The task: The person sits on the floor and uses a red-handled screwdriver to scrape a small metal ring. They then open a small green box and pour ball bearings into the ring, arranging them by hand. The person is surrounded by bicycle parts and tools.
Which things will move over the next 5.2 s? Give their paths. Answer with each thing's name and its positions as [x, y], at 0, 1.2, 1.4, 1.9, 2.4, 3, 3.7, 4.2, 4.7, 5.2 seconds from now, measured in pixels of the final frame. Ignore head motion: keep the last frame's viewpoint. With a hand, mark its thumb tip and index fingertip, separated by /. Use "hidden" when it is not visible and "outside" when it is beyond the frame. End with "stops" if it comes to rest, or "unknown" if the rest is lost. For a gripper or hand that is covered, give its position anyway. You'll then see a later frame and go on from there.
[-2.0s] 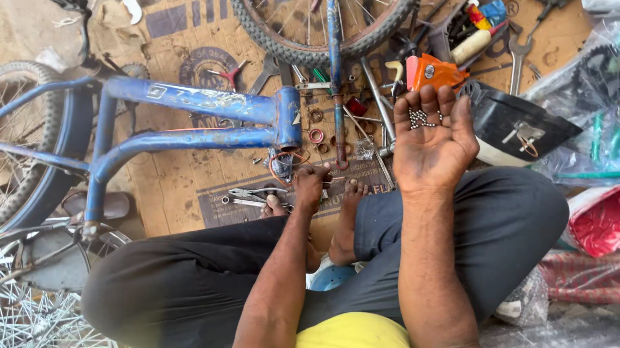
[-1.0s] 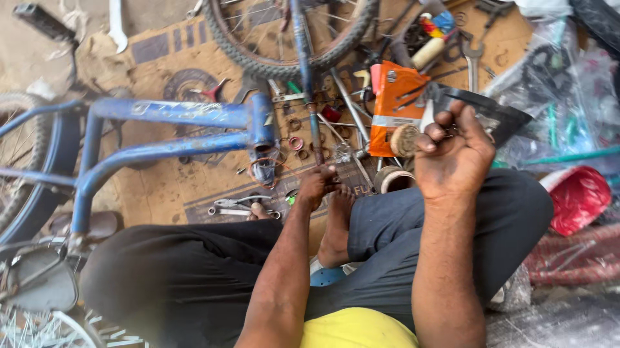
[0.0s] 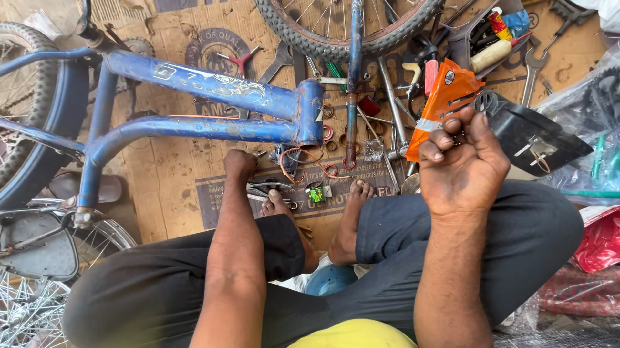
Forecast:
bunch of small steel ball bearings: [459, 138] [409, 137] [403, 141] [393, 145] [372, 146] [379, 143] stops
small metal bearing ring with red grease: [330, 171] hidden hidden [383, 146] [368, 145] [375, 143] [373, 143] [374, 143] [371, 142] [368, 137]
left hand: [249, 154]/[246, 158] [329, 183]/[325, 180] [346, 204]/[341, 201] [375, 131]/[379, 143] [368, 135]/[368, 143] [368, 147]/[369, 146] [367, 150]/[368, 147] [369, 150]/[368, 147] [367, 149]/[365, 145] [357, 128]/[363, 135]
right hand: [487, 115]/[470, 113] [429, 121]/[417, 111] [424, 120]/[416, 111] [424, 134]/[398, 123] [405, 138]/[370, 119] [405, 132]/[383, 120] [396, 136]/[381, 120] [400, 136]/[381, 120] [399, 131]/[383, 120] [401, 130]/[377, 116]

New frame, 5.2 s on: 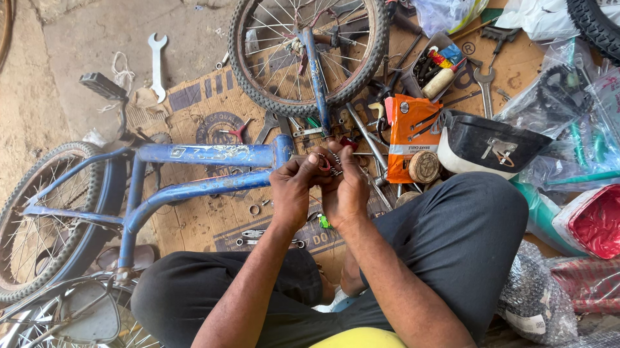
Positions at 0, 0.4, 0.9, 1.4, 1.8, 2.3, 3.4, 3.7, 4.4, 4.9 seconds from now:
right hand: [351, 151]/[333, 145] [352, 153]/[325, 146] [344, 149]/[324, 148] [344, 154]/[331, 148] [346, 155]/[323, 147] [343, 148]/[325, 148] [344, 155]/[319, 151] [342, 153]/[318, 149] [345, 153]/[337, 148] [350, 153]/[324, 149]

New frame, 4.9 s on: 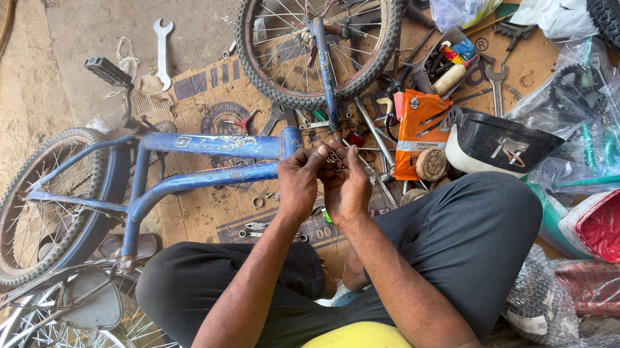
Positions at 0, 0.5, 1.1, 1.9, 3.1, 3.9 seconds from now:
small metal bearing ring with red grease: [329, 158] [330, 157] [327, 154] [331, 158] [232, 166] [233, 215]
left hand: [323, 150]/[328, 155] [323, 154]/[327, 160] [312, 148]/[322, 154] [323, 156]/[326, 160] [226, 159]/[237, 164] [225, 214]/[232, 215]
right hand: [358, 149]/[332, 144] [355, 142]/[333, 141] [355, 145]/[345, 139] [360, 145]/[338, 140] [380, 141]/[374, 142] [383, 187]/[386, 184]

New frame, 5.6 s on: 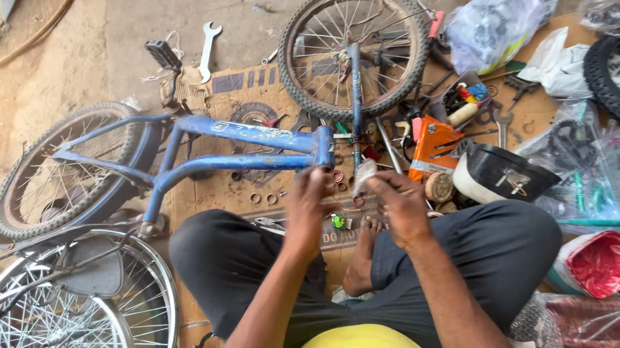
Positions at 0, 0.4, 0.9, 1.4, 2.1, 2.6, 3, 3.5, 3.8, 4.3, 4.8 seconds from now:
small clear plastic bearing packet: [364, 177] [344, 181] [353, 178] [365, 180] [363, 188] [364, 189] stops
left hand: [314, 173]/[322, 170] [338, 152]/[353, 170] [350, 148]/[357, 161] [357, 149]/[367, 164] [363, 158]/[366, 168] [365, 160]/[369, 170] [367, 161]/[369, 172] stops
right hand: [374, 182]/[369, 180] [382, 171]/[375, 178] [378, 178]/[371, 174] [399, 165]/[386, 160] [387, 169]/[377, 164] [387, 171]/[377, 166] [383, 173]/[376, 169] [387, 173]/[375, 169] [382, 174]/[375, 170] stops

